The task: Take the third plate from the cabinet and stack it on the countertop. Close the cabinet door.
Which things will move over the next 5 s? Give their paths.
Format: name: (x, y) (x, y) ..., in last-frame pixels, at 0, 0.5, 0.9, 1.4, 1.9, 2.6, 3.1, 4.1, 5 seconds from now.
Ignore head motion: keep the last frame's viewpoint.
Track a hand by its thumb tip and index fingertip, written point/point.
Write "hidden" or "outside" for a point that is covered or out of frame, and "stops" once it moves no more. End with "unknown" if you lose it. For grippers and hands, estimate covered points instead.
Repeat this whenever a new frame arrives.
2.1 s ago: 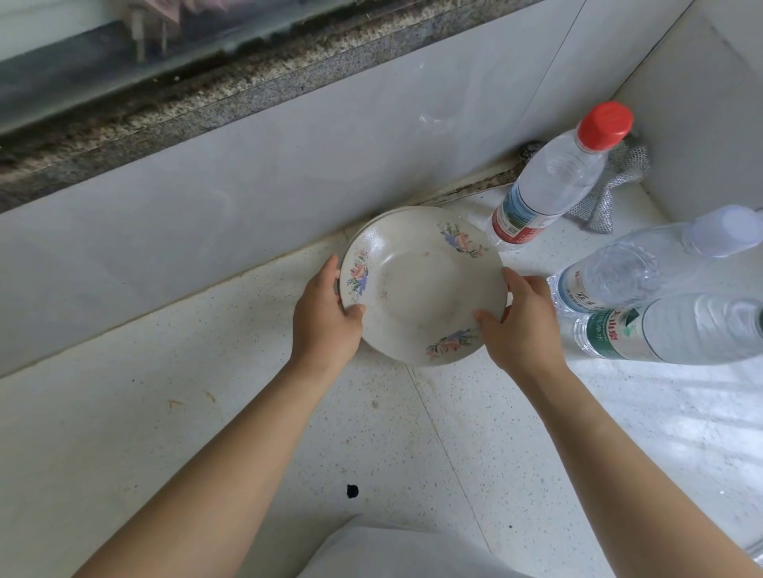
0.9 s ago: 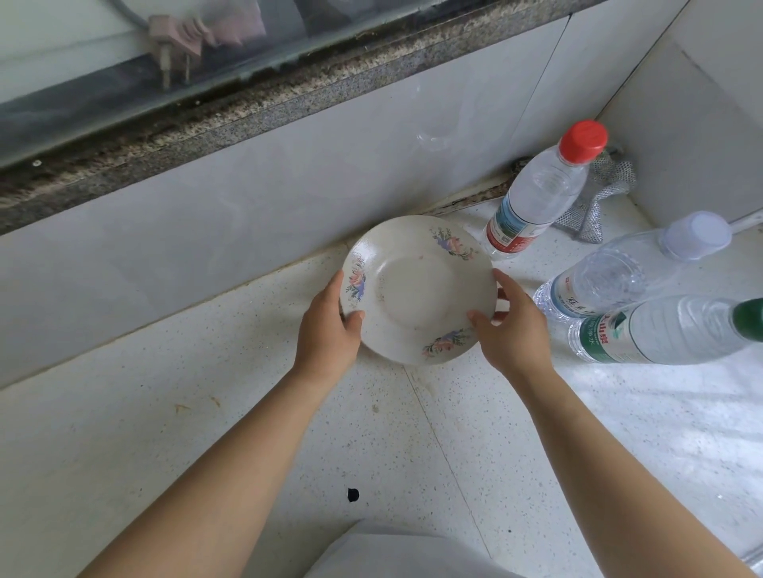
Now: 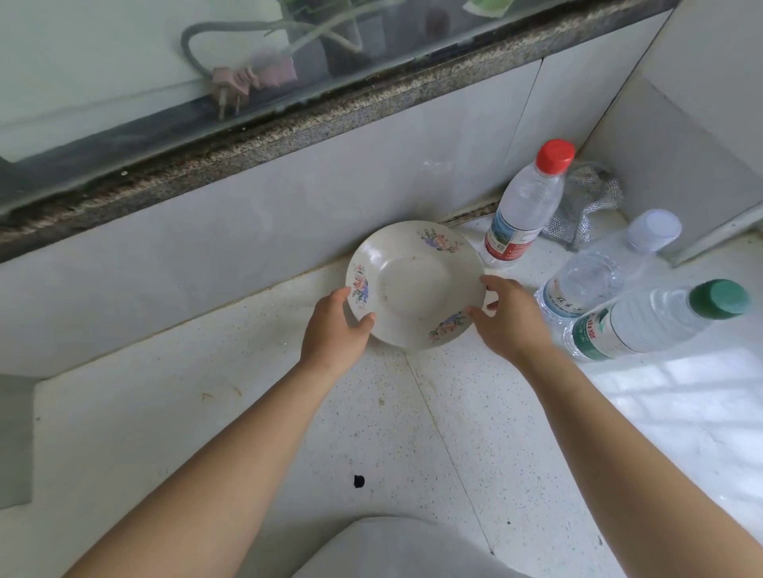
left hand: (374, 310)/(350, 284) (370, 344)/(363, 327) (267, 432)/(276, 404) outside outside unknown
right hand: (468, 307)/(481, 274) (443, 342)/(450, 306) (341, 421)/(346, 364) outside outside outside outside outside outside

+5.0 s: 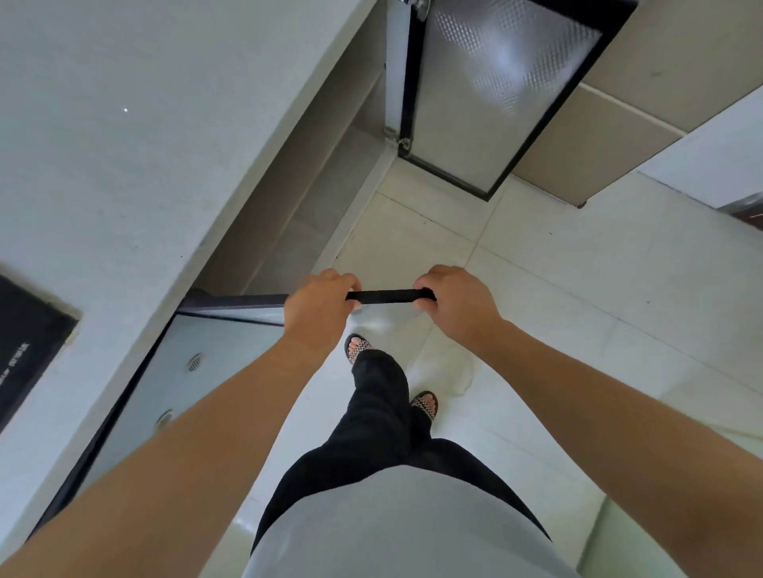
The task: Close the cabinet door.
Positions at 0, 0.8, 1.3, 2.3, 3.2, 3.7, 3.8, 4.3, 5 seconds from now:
gray cabinet door with black frame: (328, 312) (316, 247) (300, 240) (294, 217) stops
gray cabinet door with black frame: (492, 89) (492, 89) (492, 89) (492, 89) (492, 89) (492, 89) (492, 89) (490, 21) (510, 10)
left hand: (355, 293)/(355, 288) (325, 194)/(313, 178) (334, 176)/(305, 148) (378, 62)/(371, 36) outside outside outside outside outside
right hand: (419, 294)/(416, 289) (391, 162)/(374, 137) (384, 147)/(348, 112) (466, 56)/(468, 35) outside outside outside outside outside/(613, 1)

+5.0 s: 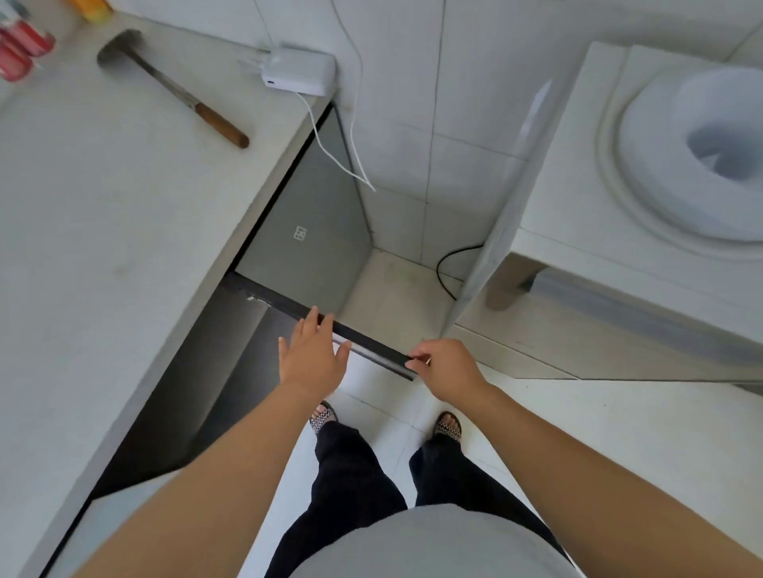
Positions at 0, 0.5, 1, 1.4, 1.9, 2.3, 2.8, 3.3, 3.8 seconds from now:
gray cabinet door with black frame: (330, 331) (321, 347) (311, 360) (263, 348) (254, 379) (256, 400) (247, 399) (217, 387) (214, 389)
left hand: (346, 339)/(328, 312) (345, 357)/(311, 330) (309, 395)/(273, 354) (235, 453)/(221, 405) (196, 469)/(192, 441) (204, 494)/(178, 470) (225, 498)/(171, 499) (169, 491)/(116, 486) (159, 507)/(113, 484)
right hand: (410, 360)/(411, 360) (387, 405)/(387, 393) (373, 406)/(371, 392) (300, 405)/(294, 398) (205, 415)/(195, 407) (238, 392)/(198, 393) (229, 412)/(181, 391) (189, 421)/(157, 387) (187, 428)/(161, 390)

